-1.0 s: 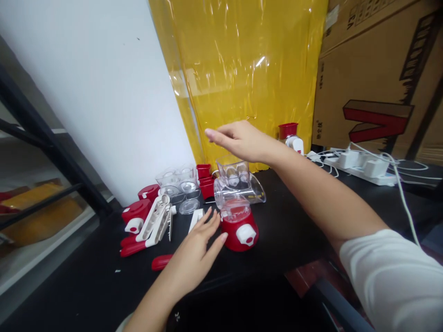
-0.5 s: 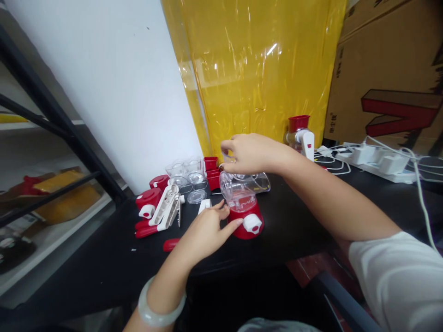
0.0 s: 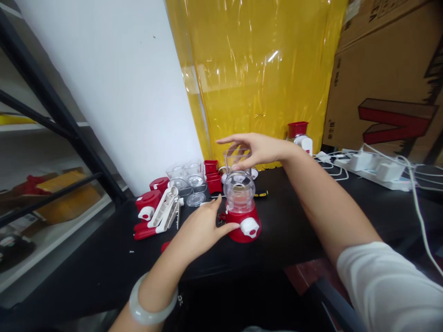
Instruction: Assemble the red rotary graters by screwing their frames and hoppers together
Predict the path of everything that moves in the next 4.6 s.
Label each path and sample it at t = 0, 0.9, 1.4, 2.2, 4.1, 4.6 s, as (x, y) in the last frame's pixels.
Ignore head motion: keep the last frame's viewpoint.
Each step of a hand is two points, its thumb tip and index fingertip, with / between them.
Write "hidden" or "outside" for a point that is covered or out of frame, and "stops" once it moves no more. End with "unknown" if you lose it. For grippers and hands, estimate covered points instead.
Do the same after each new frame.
clear plastic hopper: (239, 181) (270, 171) (272, 175) (273, 166) hidden (272, 172)
red grater base with white knob: (242, 222) (225, 198) (146, 178) (188, 187) (156, 176) (157, 175)
left hand: (239, 223)/(229, 199) (226, 215)/(215, 178) (148, 186)/(132, 164) (186, 203)/(182, 163) (166, 171)/(146, 171) (145, 162)/(118, 156)
right hand: (234, 171)/(216, 145) (268, 163)/(257, 149) (269, 166)/(257, 156) (202, 202)/(183, 160) unknown

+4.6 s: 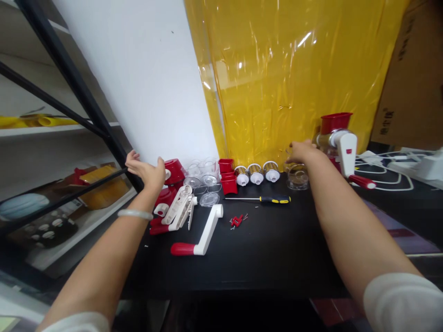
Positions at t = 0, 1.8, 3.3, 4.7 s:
clear plastic hopper: (297, 173) (286, 162) stops
white crank handle with red grip: (202, 244) (205, 196) (199, 192) (198, 193)
black and yellow screwdriver: (263, 199) (256, 197) (263, 182) (264, 180)
left hand: (161, 159)/(137, 152) (217, 179)/(217, 171) (218, 190)/(208, 183) (213, 187)/(196, 182)
right hand: (279, 161)/(290, 149) (256, 192)/(258, 187) (277, 162)/(287, 173) (279, 161)/(286, 172)

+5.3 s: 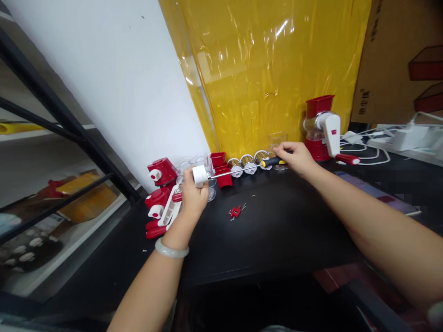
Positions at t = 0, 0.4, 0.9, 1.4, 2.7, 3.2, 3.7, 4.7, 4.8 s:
white crank handle with red grip: (198, 178) (204, 177) (205, 182) (206, 182) (205, 187) (204, 190) (206, 200) stops
left hand: (205, 182)/(197, 170) (209, 184)/(204, 177) (210, 185)/(208, 176) (211, 186)/(209, 176) (211, 187)/(210, 178) (212, 188)/(210, 181) stops
right hand: (270, 149)/(281, 159) (270, 150)/(278, 158) (278, 134)/(277, 151) (271, 143)/(280, 156) (270, 148)/(277, 151) (272, 148)/(276, 148) (272, 141)/(273, 152) (273, 143)/(277, 151) (273, 143)/(276, 148)

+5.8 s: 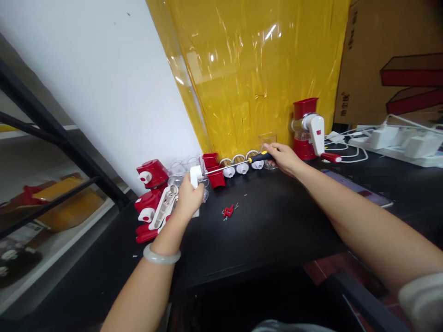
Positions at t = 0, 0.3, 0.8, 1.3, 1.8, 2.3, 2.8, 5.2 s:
white crank handle with red grip: (195, 184) (193, 187) (196, 186) (197, 200) (200, 210) (202, 211) (207, 214) (209, 224)
black and yellow screwdriver: (246, 161) (244, 159) (246, 164) (245, 161) (247, 166) (248, 161) (248, 168) (254, 183)
left hand: (200, 185)/(198, 179) (200, 186)/(198, 177) (202, 187)/(199, 179) (204, 189)/(202, 183) (209, 194)/(207, 187) (209, 194)/(208, 186) (215, 192)/(207, 187) unknown
right hand: (260, 144)/(267, 155) (259, 150)/(262, 149) (261, 145)/(268, 161) (258, 149)/(263, 151) (266, 141)/(268, 159) (261, 146)/(268, 151) (262, 149)/(269, 162) (265, 166)/(267, 168)

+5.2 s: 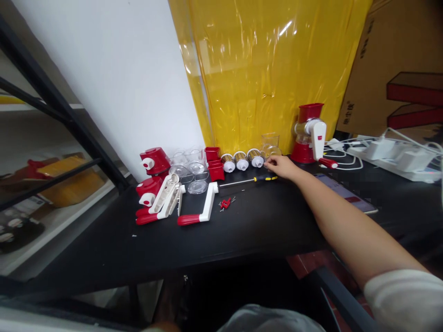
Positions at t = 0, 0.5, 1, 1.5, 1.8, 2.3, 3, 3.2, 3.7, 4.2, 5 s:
white crank handle with red grip: (206, 213) (206, 213) (206, 213) (206, 213) (206, 213) (205, 213) (210, 206) stops
black and yellow screwdriver: (252, 180) (252, 180) (252, 180) (252, 180) (252, 180) (252, 180) (254, 166) stops
right hand: (264, 164)/(265, 167) (264, 164)/(265, 167) (263, 165)/(264, 168) (263, 165)/(264, 168) (262, 171)/(266, 172) (260, 173)/(269, 176) (268, 151)/(273, 162) (266, 149)/(273, 159) (267, 148)/(270, 152) (264, 149)/(270, 156) (266, 149)/(270, 161)

